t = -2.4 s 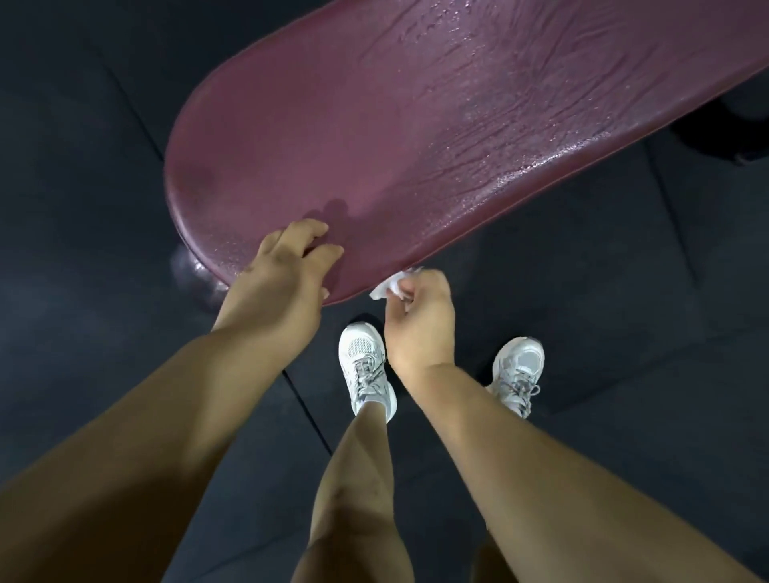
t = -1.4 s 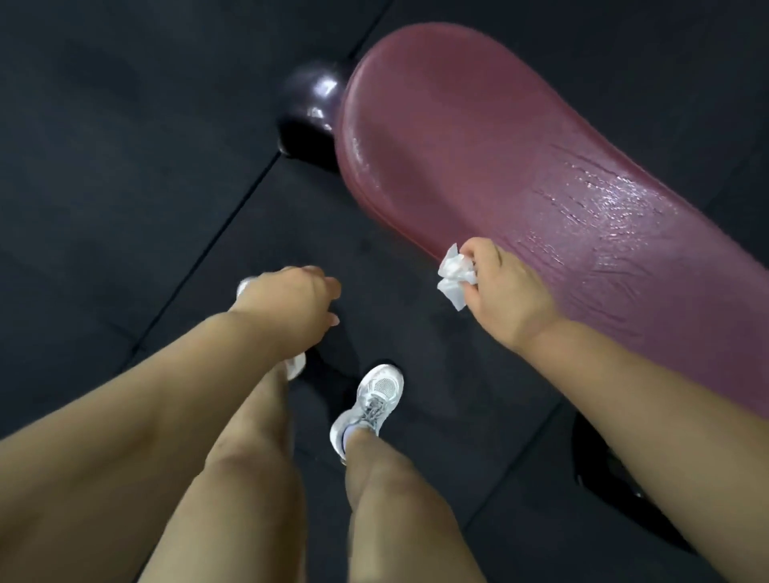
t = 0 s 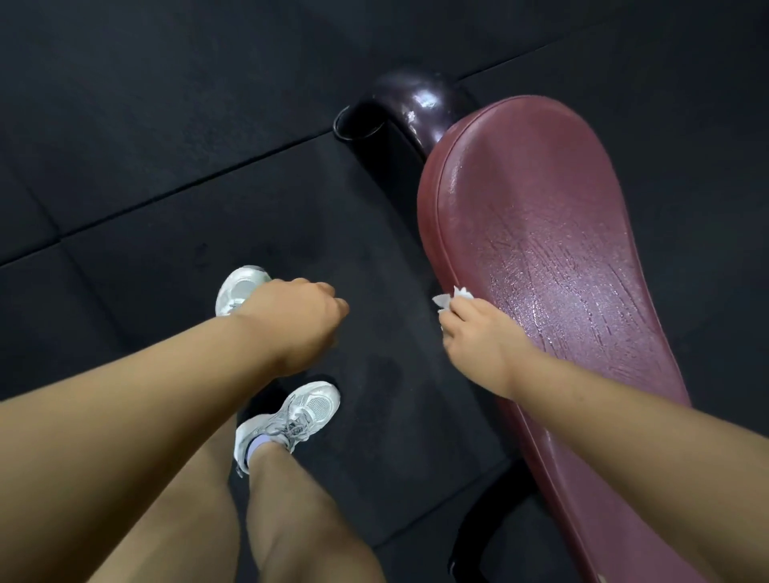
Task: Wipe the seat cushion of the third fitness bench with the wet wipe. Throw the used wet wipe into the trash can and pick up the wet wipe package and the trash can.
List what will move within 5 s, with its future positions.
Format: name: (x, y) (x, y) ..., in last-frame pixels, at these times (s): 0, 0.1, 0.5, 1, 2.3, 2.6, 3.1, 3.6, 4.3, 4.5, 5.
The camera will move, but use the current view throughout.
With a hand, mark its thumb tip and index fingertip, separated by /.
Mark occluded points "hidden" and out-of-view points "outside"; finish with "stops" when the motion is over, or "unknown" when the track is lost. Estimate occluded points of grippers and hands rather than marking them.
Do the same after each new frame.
crumpled white wet wipe: (453, 298) (446, 277) (410, 159) (493, 97) (760, 337) outside hidden hidden hidden hidden hidden
left hand: (341, 325)/(337, 310) (339, 320)/(336, 302) (332, 220)/(332, 210) (357, 143)/(354, 137) (642, 201)/(614, 190) outside unknown
right hand: (475, 333)/(471, 342) (468, 320)/(465, 326) (428, 166)/(423, 163) (517, 88)/(506, 97) outside/(768, 363) outside unknown

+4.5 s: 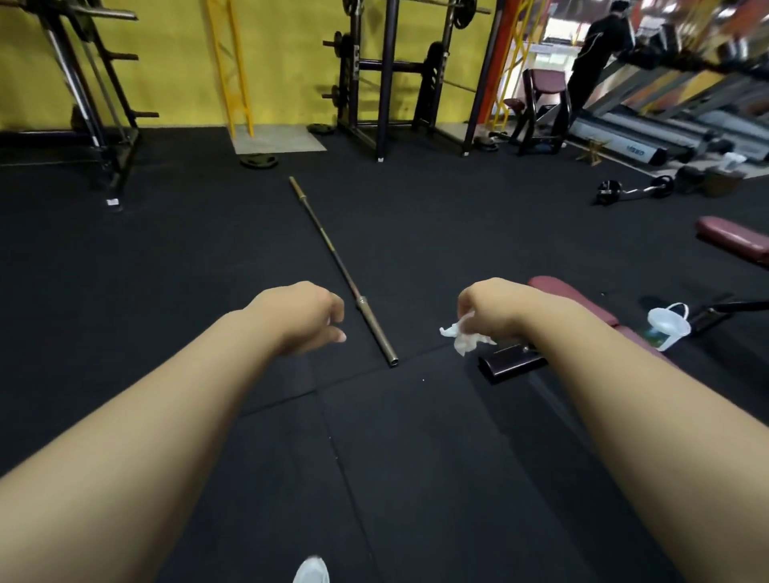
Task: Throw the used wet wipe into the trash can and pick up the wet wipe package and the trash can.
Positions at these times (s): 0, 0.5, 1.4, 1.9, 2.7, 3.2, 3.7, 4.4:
crumpled white wet wipe: (465, 338) (440, 254) (478, 177) (529, 172) (602, 176) (654, 208) (682, 244) (665, 309)
left hand: (347, 327)/(342, 315) (369, 230)/(368, 228) (439, 162)/(440, 163) (496, 151)/(496, 153) (580, 160)/(581, 164) (634, 192)/(634, 195) (675, 232)/(674, 235) (657, 300)/(658, 302)
right hand: (447, 329)/(466, 342) (434, 247)/(447, 256) (481, 171)/(483, 177) (532, 169)/(533, 172) (606, 174)/(609, 176) (658, 206)/(661, 210) (686, 243)/(685, 248) (670, 308)/(672, 312)

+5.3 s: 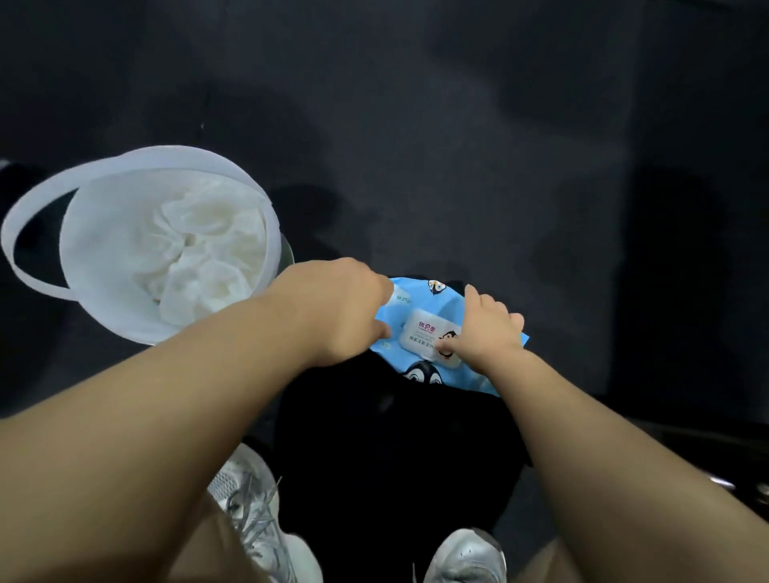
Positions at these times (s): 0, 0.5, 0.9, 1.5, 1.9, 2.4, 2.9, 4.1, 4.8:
small white plastic bucket (trash can): (172, 245) (172, 245) (207, 263) (188, 267) outside hidden hidden hidden hidden
blue wet wipe package: (440, 337) (436, 332) (399, 251) (403, 187) hidden hidden hidden hidden hidden
left hand: (393, 316)/(381, 298) (405, 284)/(394, 258) (191, 153)/(151, 58) outside unknown
right hand: (434, 341)/(467, 297) (445, 335)/(459, 324) (407, 245)/(432, 209) (423, 172)/(457, 119) unknown

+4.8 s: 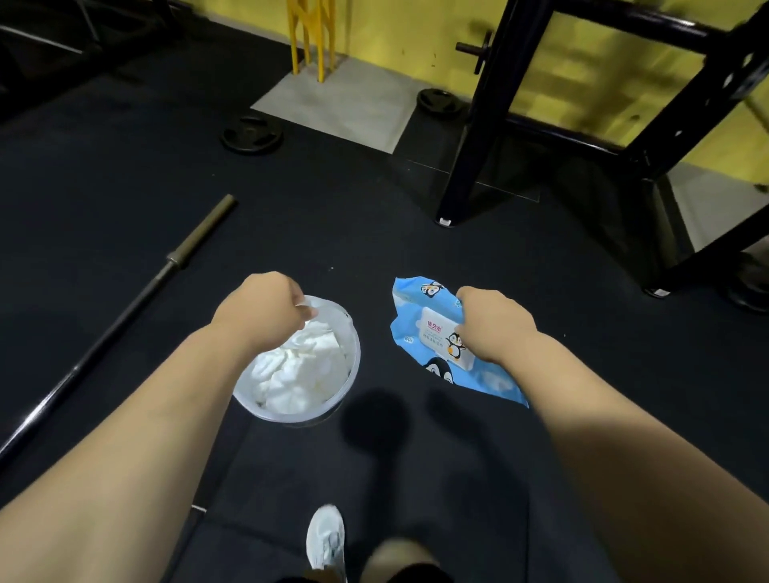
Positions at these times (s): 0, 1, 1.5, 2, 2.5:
small white plastic bucket (trash can): (299, 363) (317, 64) (315, 11) (326, 2) (325, 18)
blue wet wipe package: (447, 341) (381, 71) (376, 32) (372, 10) (362, 25)
left hand: (314, 314)/(302, 327) (319, 44)/(317, 50) (315, 3)/(313, 6) outside (326, 15)/(324, 19)
right hand: (468, 327)/(464, 317) (389, 58)/(388, 58) (381, 21)/(381, 24) (378, 4)/(376, 7) (368, 23)/(369, 25)

